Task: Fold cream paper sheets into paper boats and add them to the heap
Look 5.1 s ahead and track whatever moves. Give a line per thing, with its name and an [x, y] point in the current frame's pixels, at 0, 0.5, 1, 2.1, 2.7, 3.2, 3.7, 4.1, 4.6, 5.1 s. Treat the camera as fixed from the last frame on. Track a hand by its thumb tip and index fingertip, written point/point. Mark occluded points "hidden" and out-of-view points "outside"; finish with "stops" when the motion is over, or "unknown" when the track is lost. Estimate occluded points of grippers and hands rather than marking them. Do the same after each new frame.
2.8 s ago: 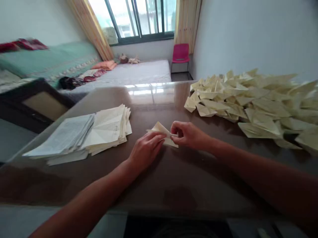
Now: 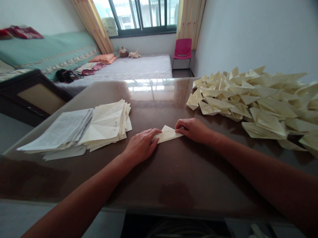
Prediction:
left hand: [159, 139]/[161, 134] [162, 144]/[169, 140] [163, 147]/[168, 139] [163, 142]/[166, 137] [166, 141]/[169, 130] [166, 143]/[171, 135] [166, 144]/[172, 136] [166, 143]/[172, 134] [165, 145]/[172, 138] [165, 145]/[172, 139]
right hand: [177, 131]/[178, 131] [177, 131]/[177, 131] [178, 142]/[174, 138] [181, 127]/[183, 125] [178, 136]/[178, 128] [182, 139]/[178, 128] [181, 138]/[178, 136] [179, 133]/[178, 137] [177, 134]/[177, 132] [184, 141]/[182, 141]

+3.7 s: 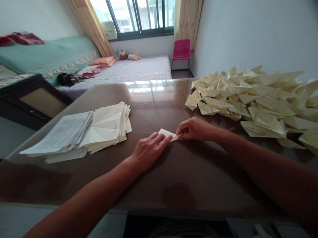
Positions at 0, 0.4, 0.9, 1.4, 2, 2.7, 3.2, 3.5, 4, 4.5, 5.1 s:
folded cream paper sheet: [169, 135] [171, 136] [169, 135] [169, 135] [167, 134] [162, 138] [166, 136] [168, 136] [165, 136] [164, 137] [166, 128]
left hand: [165, 145]/[171, 137] [165, 144]/[171, 135] [165, 146]/[172, 139] [165, 146]/[171, 139] [165, 146]/[171, 141] [157, 141]/[154, 137] [164, 144]/[167, 141] [162, 141]/[165, 141] [162, 142]/[162, 120] [161, 142]/[163, 122] [157, 136]/[157, 120]
right hand: [180, 139]/[178, 137] [178, 134]/[178, 138] [176, 134]/[177, 132] [184, 141]/[181, 141] [178, 142]/[175, 140] [175, 142]/[172, 140] [173, 139]/[173, 140] [175, 137]/[175, 132] [175, 139]/[173, 131] [174, 135]/[173, 134] [177, 130]/[178, 132]

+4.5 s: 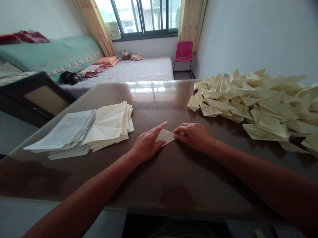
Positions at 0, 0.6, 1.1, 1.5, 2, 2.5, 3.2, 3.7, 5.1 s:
folded cream paper sheet: [166, 137] [168, 128] [169, 128] [170, 130] [171, 135] [165, 137] [164, 140] stops
left hand: [163, 142]/[166, 122] [159, 136]/[159, 120] [157, 133]/[154, 127] [158, 131]/[156, 131] [157, 137]/[159, 135] [158, 139]/[159, 139] [157, 141]/[158, 142] [161, 142]/[159, 143] [164, 136]/[161, 136]
right hand: [175, 135]/[175, 134] [179, 131]/[180, 132] [179, 129]/[180, 130] [180, 132]/[180, 132] [180, 136]/[181, 126] [169, 136]/[167, 137] [169, 139]/[169, 141] [169, 139]/[168, 140] [169, 138]/[165, 135]

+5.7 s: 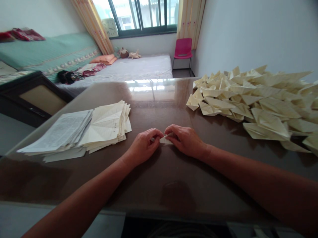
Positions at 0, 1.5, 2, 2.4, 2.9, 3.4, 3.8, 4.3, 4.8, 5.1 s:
folded cream paper sheet: [165, 140] [167, 137] [167, 131] [166, 131] [169, 138] [169, 138] [164, 133] [163, 124] stops
left hand: [160, 138]/[163, 138] [162, 138]/[149, 147] [163, 135]/[158, 136] [162, 136]/[163, 129] [166, 145]/[167, 138] [165, 143]/[168, 136] [156, 138]/[162, 136] [160, 119]/[163, 111] [157, 127]/[161, 120] [155, 126]/[158, 126]
right hand: [168, 137]/[167, 135] [168, 145]/[161, 129] [170, 137]/[166, 130] [171, 137]/[163, 127] [172, 141]/[165, 135] [174, 144]/[163, 137] [172, 135]/[162, 128] [164, 118]/[156, 115] [174, 125]/[166, 118] [173, 124]/[168, 125]

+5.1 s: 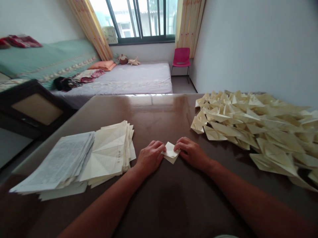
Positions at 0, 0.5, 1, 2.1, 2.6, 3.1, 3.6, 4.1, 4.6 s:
left hand: [163, 153]/[166, 153] [167, 160]/[173, 156] [167, 160]/[170, 156] [165, 151]/[165, 147] [165, 153]/[169, 149] [162, 160]/[169, 150] [157, 162]/[163, 156] [162, 156]/[168, 151] [164, 152]/[164, 152]
right hand: [180, 151]/[175, 153] [182, 156]/[172, 155] [173, 158]/[166, 145] [174, 148]/[173, 145] [173, 147]/[172, 146] [177, 155]/[170, 147] [179, 155]/[175, 151] [176, 153]/[175, 153] [172, 153]/[173, 147]

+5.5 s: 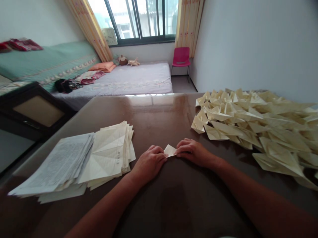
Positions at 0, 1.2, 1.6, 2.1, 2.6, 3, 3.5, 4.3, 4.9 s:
folded cream paper sheet: [170, 151] [170, 150] [170, 151] [170, 150] [173, 152] [171, 147] [170, 152] [171, 154] [172, 160]
left hand: [167, 158]/[169, 160] [163, 161]/[169, 151] [158, 163]/[164, 154] [165, 158]/[167, 150] [164, 155]/[166, 153] [161, 150]/[163, 146] [170, 155]/[169, 153] [169, 157]/[172, 158] [171, 159]/[171, 163]
right hand: [178, 155]/[175, 156] [180, 158]/[172, 149] [184, 162]/[176, 152] [177, 150]/[174, 144] [174, 160]/[173, 145] [178, 149]/[177, 149] [174, 154]/[172, 151] [172, 157]/[172, 149] [171, 161]/[172, 153]

